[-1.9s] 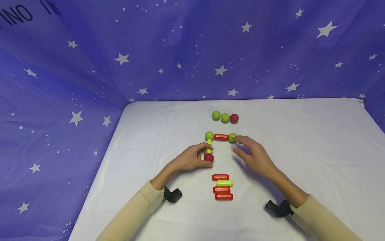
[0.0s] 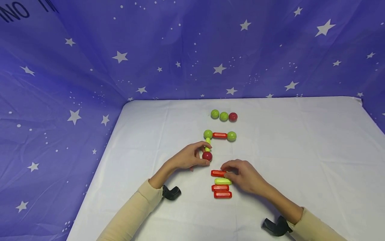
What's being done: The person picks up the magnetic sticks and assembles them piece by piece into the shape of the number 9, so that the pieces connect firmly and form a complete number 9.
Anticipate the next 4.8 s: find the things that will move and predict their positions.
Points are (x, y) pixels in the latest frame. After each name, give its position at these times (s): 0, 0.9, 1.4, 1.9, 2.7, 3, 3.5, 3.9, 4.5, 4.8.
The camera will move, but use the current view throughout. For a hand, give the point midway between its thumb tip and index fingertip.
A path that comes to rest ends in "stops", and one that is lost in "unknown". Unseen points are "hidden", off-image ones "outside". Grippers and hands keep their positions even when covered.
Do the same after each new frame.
red magnetic stick: (218, 173) (220, 161) stops
right hand: (222, 175) (224, 162) (223, 160) (224, 157) (225, 159) (225, 159) (225, 159) (225, 159) (233, 147) (236, 141)

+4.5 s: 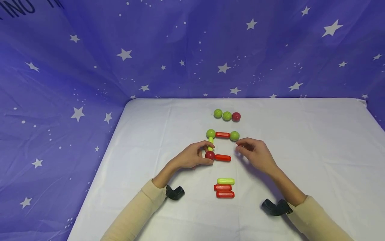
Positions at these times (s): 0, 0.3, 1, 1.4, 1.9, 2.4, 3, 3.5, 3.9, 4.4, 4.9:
right hand: (236, 147) (239, 141) (239, 130) (239, 123) (235, 115) (234, 117) (235, 117) (235, 116) (235, 116) (235, 117) (236, 120)

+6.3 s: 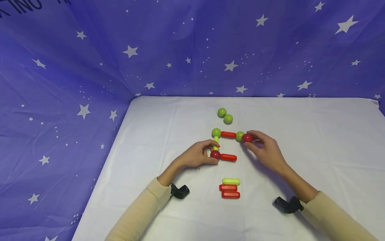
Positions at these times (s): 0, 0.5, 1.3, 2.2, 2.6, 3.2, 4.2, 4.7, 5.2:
red magnetic ball: (247, 138) (244, 151) (243, 157) stops
right hand: (246, 139) (243, 153) (240, 159) (242, 160) (246, 163) (246, 168) (232, 180) (232, 181) (239, 182)

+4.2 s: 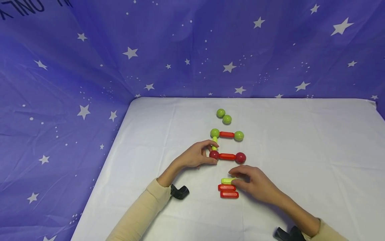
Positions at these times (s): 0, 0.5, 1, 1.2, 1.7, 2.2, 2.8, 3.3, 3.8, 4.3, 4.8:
yellow-green magnetic stick: (229, 181) (229, 181) (236, 181) (240, 181) (246, 181) (246, 179) (246, 159) (245, 154) (244, 153) (243, 150) (244, 147)
right hand: (230, 180) (230, 181) (238, 182) (243, 183) (245, 184) (244, 181) (246, 163) (245, 156) (244, 154) (242, 152) (243, 149)

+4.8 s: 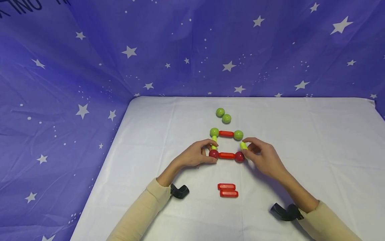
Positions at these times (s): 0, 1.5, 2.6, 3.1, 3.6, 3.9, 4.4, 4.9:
right hand: (242, 148) (239, 142) (236, 143) (236, 143) (236, 143) (236, 143) (239, 148) (241, 158)

